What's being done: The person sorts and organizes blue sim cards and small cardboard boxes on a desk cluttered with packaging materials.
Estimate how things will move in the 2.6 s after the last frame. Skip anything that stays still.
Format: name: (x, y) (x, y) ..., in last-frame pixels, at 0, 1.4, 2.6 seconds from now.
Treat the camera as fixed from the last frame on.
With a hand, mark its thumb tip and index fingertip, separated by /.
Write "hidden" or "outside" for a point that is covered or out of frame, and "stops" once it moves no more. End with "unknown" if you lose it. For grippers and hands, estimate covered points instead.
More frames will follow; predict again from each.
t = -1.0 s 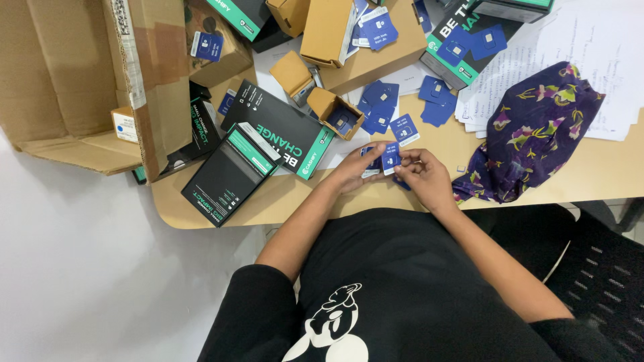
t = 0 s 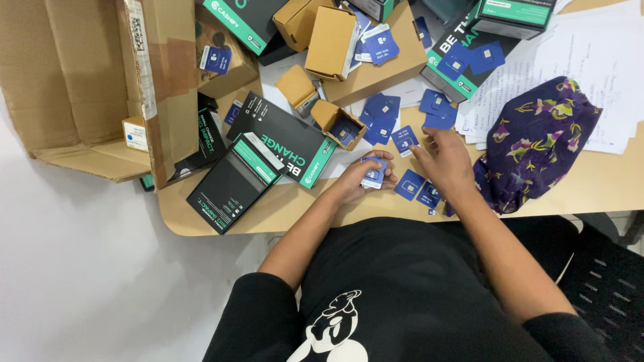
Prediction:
left hand: (380, 165)/(391, 157) (376, 152)/(388, 147) (370, 147)/(387, 147)
right hand: (416, 147)/(425, 131) (404, 198)/(420, 158) (385, 200)/(383, 183)

